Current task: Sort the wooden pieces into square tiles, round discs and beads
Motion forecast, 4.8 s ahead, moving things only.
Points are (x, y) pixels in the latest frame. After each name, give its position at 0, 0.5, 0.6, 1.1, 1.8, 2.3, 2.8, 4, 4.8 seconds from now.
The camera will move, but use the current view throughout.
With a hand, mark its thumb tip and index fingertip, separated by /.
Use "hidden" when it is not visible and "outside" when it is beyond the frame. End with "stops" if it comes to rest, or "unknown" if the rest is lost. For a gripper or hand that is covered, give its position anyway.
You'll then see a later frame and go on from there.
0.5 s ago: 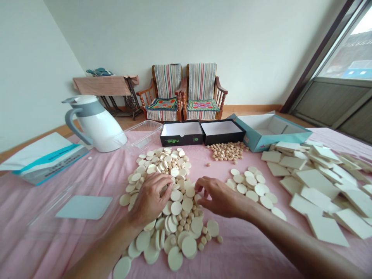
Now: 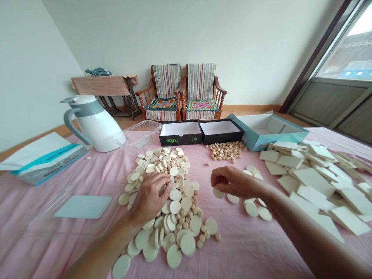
round wooden disc: (219, 191) (227, 185) stops
round wooden disc: (195, 186) (195, 185) (195, 185) (248, 179) stops
round wooden disc: (211, 226) (211, 226) (211, 226) (211, 226) (210, 225) (231, 198) hidden (244, 205) (244, 205)
small wooden bead: (218, 236) (218, 236) (218, 236) (218, 236) (218, 236) (218, 236) (217, 218) (215, 163) (215, 163)
right hand: (222, 188)/(216, 189) (202, 190)/(188, 178) (201, 191)/(188, 181) (247, 186)/(232, 180) (215, 233)/(205, 220) (237, 201)/(234, 203) (222, 217)/(213, 219) (211, 235)/(207, 227) (205, 235)/(202, 233)

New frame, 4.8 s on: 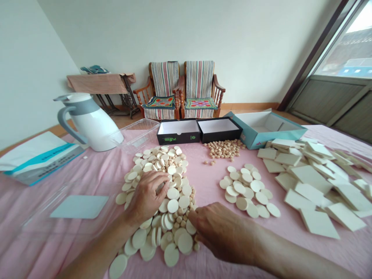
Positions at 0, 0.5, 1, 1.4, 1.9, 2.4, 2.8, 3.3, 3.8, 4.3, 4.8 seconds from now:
small wooden bead: (197, 226) (213, 179) hidden hidden hidden hidden hidden hidden hidden hidden hidden
small wooden bead: (199, 238) (199, 238) (196, 236) (211, 184) (212, 179) (214, 178) hidden hidden hidden hidden hidden
small wooden bead: (196, 246) (196, 246) (196, 246) (196, 246) (196, 243) (218, 179) hidden hidden hidden hidden hidden
round wooden disc: (191, 226) (191, 226) (191, 226) (191, 226) (199, 223) (201, 207) stops
right hand: (202, 234)/(200, 231) (220, 188)/(217, 187) (210, 249)/(202, 253) (219, 191)/(214, 191) (206, 249)/(203, 250) (220, 178)/(216, 184) (228, 164)/(215, 161) (230, 164)/(218, 162) (208, 157)/(200, 152) (182, 156)/(181, 154) (202, 145)/(198, 145)

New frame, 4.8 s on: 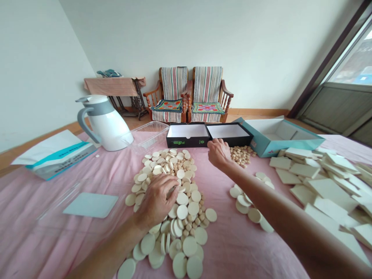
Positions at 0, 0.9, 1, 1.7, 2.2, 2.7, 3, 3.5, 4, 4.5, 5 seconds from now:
right hand: (212, 150)/(208, 149) (205, 169)/(200, 170) (207, 184)/(202, 185) (217, 166)/(212, 163) (211, 194)/(205, 193) (215, 175)/(206, 175) (219, 177)/(209, 175) (207, 201)/(203, 202) (208, 182)/(205, 181) (206, 202)/(203, 199) (210, 193)/(205, 192)

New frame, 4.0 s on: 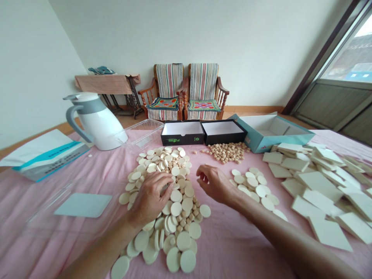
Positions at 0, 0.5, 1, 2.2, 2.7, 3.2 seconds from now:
right hand: (202, 179)/(198, 177) (200, 198)/(197, 196) (203, 189)/(199, 189) (206, 181)/(202, 181) (203, 197)/(199, 198) (202, 199)/(196, 198)

